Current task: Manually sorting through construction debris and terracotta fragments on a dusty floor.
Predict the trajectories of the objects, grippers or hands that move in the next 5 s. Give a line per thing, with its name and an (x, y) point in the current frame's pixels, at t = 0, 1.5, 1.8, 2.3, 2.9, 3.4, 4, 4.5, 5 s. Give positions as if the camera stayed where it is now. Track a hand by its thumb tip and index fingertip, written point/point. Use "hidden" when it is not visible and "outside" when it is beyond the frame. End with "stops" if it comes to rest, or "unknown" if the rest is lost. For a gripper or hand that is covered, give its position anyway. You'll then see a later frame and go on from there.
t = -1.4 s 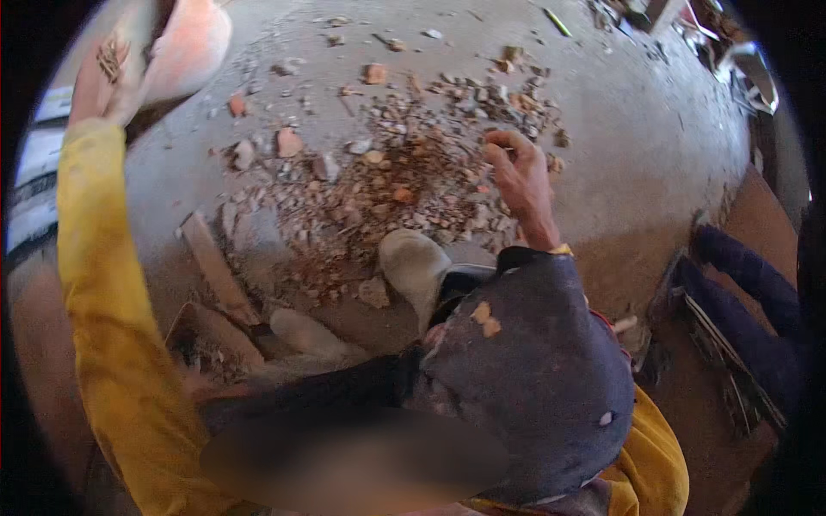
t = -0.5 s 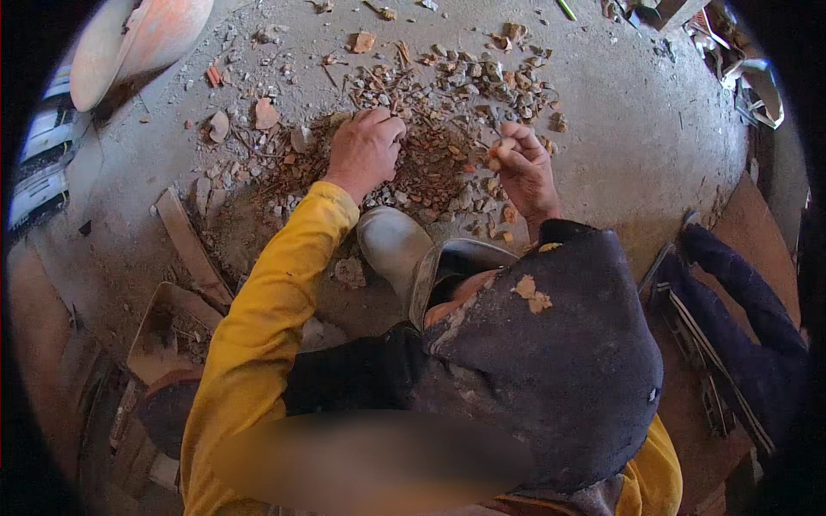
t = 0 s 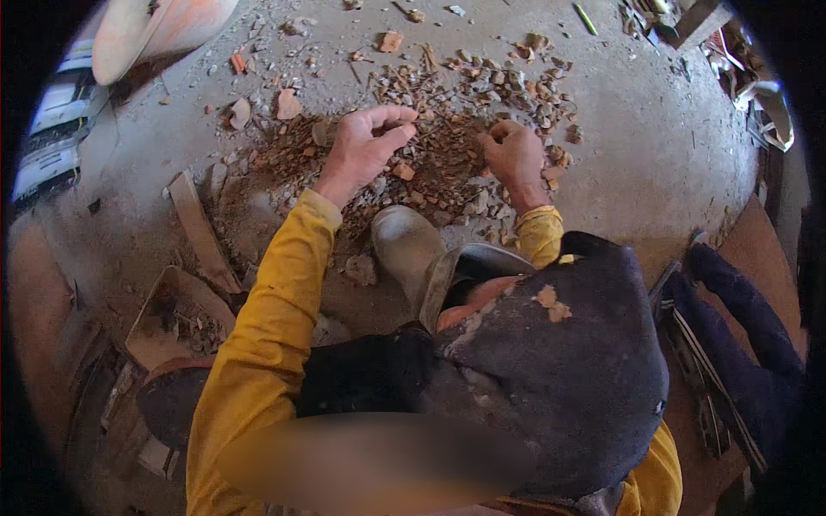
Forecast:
bunch of rusty nails: hidden hidden hidden hidden hidden hidden hidden (427, 146) (384, 148)
left hand: (408, 131)/(408, 116) (412, 135)/(414, 124) (410, 131)/(412, 127) (412, 136)/(412, 131) (402, 159)/(418, 148) (388, 127)/(396, 155) (376, 134)/(391, 143) (411, 116)/(435, 127) (373, 110)/(390, 119)
right hand: (482, 138)/(492, 138) (529, 152)/(528, 151) (510, 157)/(515, 153) (536, 150)/(528, 152) (547, 120)/(547, 105) (502, 100)/(504, 89) (486, 115)/(487, 105) (429, 147)/(437, 133) (440, 155)/(446, 136)

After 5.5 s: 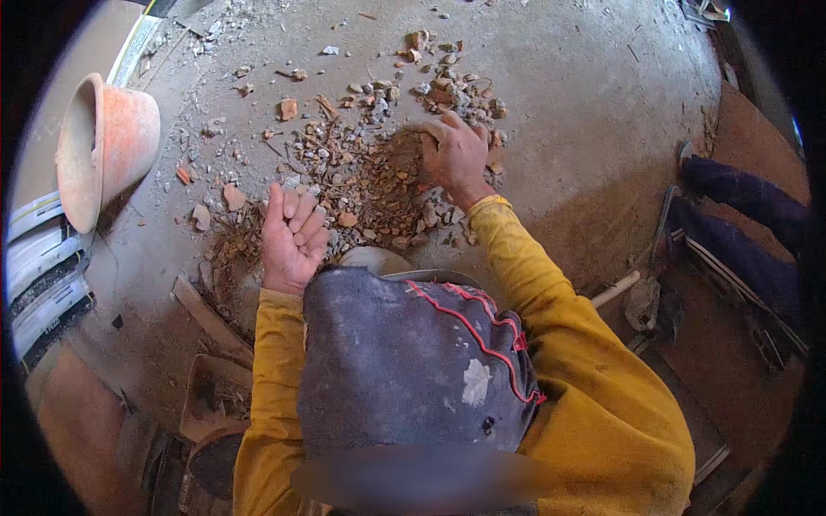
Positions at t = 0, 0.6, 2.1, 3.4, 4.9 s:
bunch of rusty nails: (333, 205) (351, 205) hidden hidden hidden
left hand: (273, 185)/(287, 214) (326, 172)/(350, 173) (310, 183)/(325, 194) (332, 146)/(331, 144) (320, 141)/(317, 151)
right hand: (427, 138)/(425, 129) (390, 183)/(391, 174) (402, 110)/(398, 100) (393, 132)/(394, 126) (358, 129)/(362, 115)

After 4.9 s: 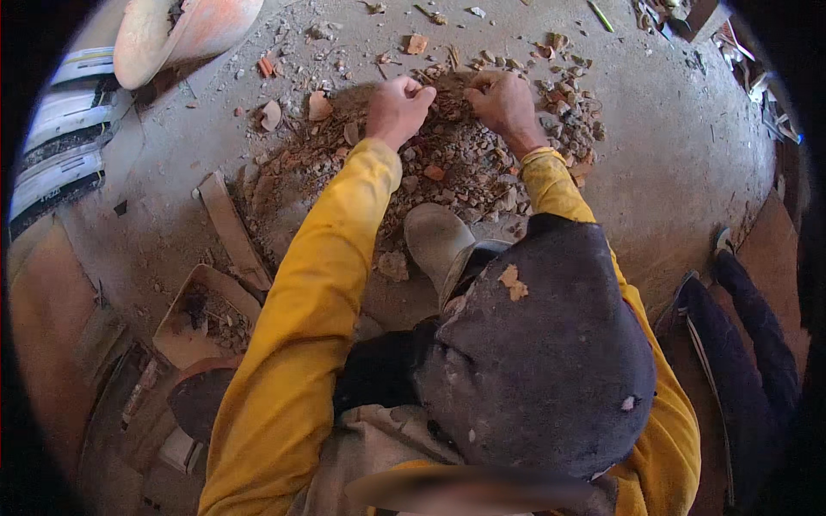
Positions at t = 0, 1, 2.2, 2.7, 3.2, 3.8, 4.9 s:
bunch of rusty nails: hidden (378, 107) (367, 131) (374, 123) (359, 121) (151, 69) hidden
left hand: (434, 88)/(422, 97) (381, 121)/(387, 127) (337, 105)/(346, 104) (350, 101)/(361, 94) (323, 106)/(332, 97) (143, 35)/(147, 41) (424, 106)/(464, 108)
right hand: (469, 94)/(476, 83) (447, 97)/(444, 93) (431, 101)/(441, 98) (400, 103)/(405, 100) (384, 95)/(365, 72) (440, 147)/(430, 129) (496, 107)/(489, 110)

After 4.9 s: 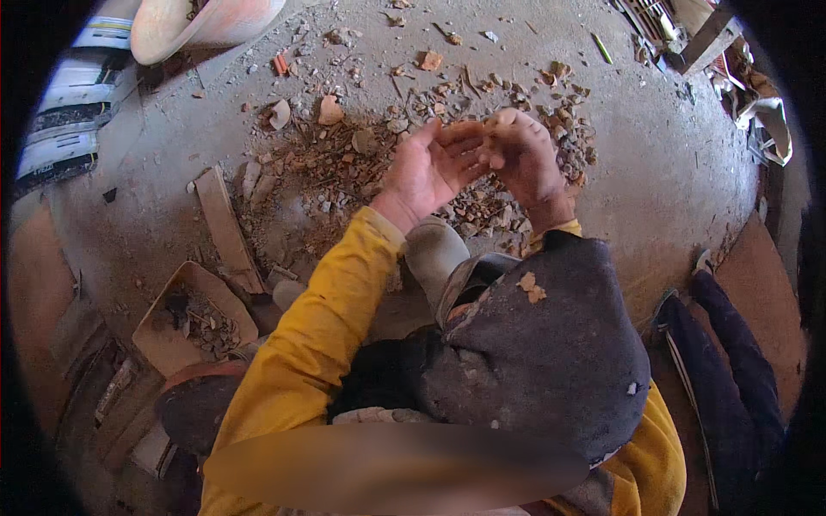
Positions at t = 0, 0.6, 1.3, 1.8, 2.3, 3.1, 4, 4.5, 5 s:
few rusty nails: hidden hidden hidden hidden hidden hidden (390, 135) (292, 100) hidden
left hand: (430, 121)/(468, 126) (367, 90)/(396, 93) (155, 12)/(149, 25) (389, 93)/(379, 93) (382, 96)/(378, 94) (369, 138)/(367, 125) (356, 119)/(379, 111) (273, 74)/(287, 72) outside
right hand: (501, 128)/(493, 130) (467, 103)/(479, 104) (446, 113)/(461, 118) (479, 104)/(483, 107) (455, 92)/(460, 92) (403, 78)/(404, 68) (383, 102)/(383, 101) (376, 57)/(366, 49) (357, 75)/(354, 66)

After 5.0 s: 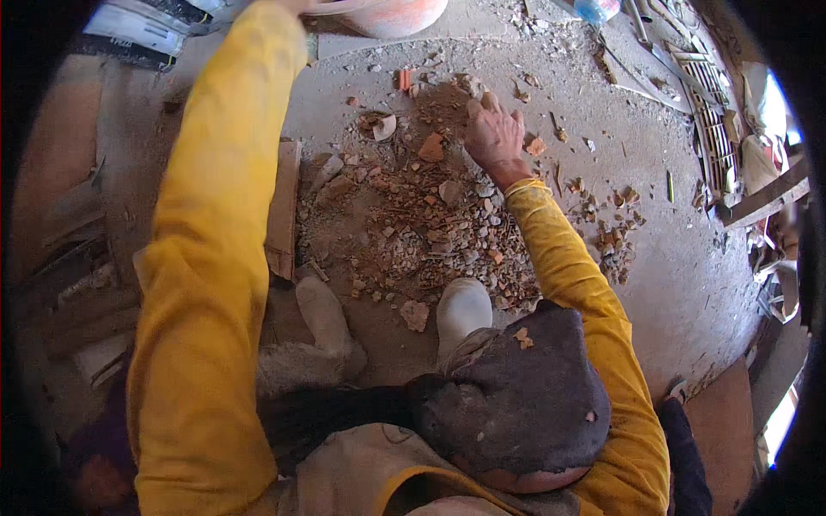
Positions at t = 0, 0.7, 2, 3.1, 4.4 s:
orange terracotta fragment: (536, 146) (551, 155) hidden (563, 171) (563, 171)
left hand: outside (440, 72)/(447, 71) (473, 180)/(467, 167) (468, 203)/(480, 185) (481, 185)/(488, 178)
right hand: (485, 129)/(486, 120) (515, 164)/(509, 151) (553, 87)/(531, 78) (592, 156)/(596, 145) (577, 249)/(585, 234)

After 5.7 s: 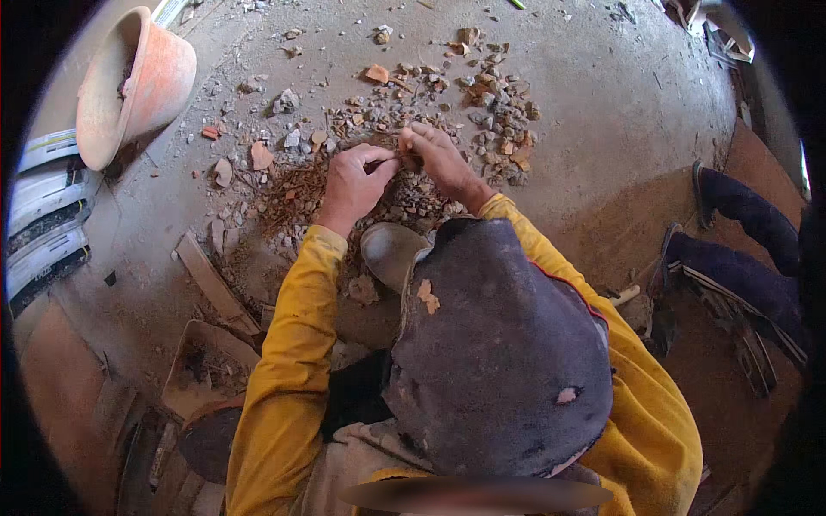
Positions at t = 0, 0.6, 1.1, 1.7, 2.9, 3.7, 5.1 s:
few rusty nails: (401, 155) (394, 155) (477, 114) (469, 112) (468, 114) hidden (478, 117)
left hand: (392, 163)/(390, 156) (393, 157)/(394, 149) (376, 143)/(377, 127) (382, 148)/(385, 133) (412, 152)/(396, 146) (424, 150)/(409, 148) (420, 145)/(409, 141)
right hand: (403, 138)/(399, 147) (409, 133)/(392, 145) (484, 102)/(458, 97) (482, 103)/(472, 101) (469, 99)/(460, 112) (432, 120)/(436, 108) (475, 104)/(462, 106)

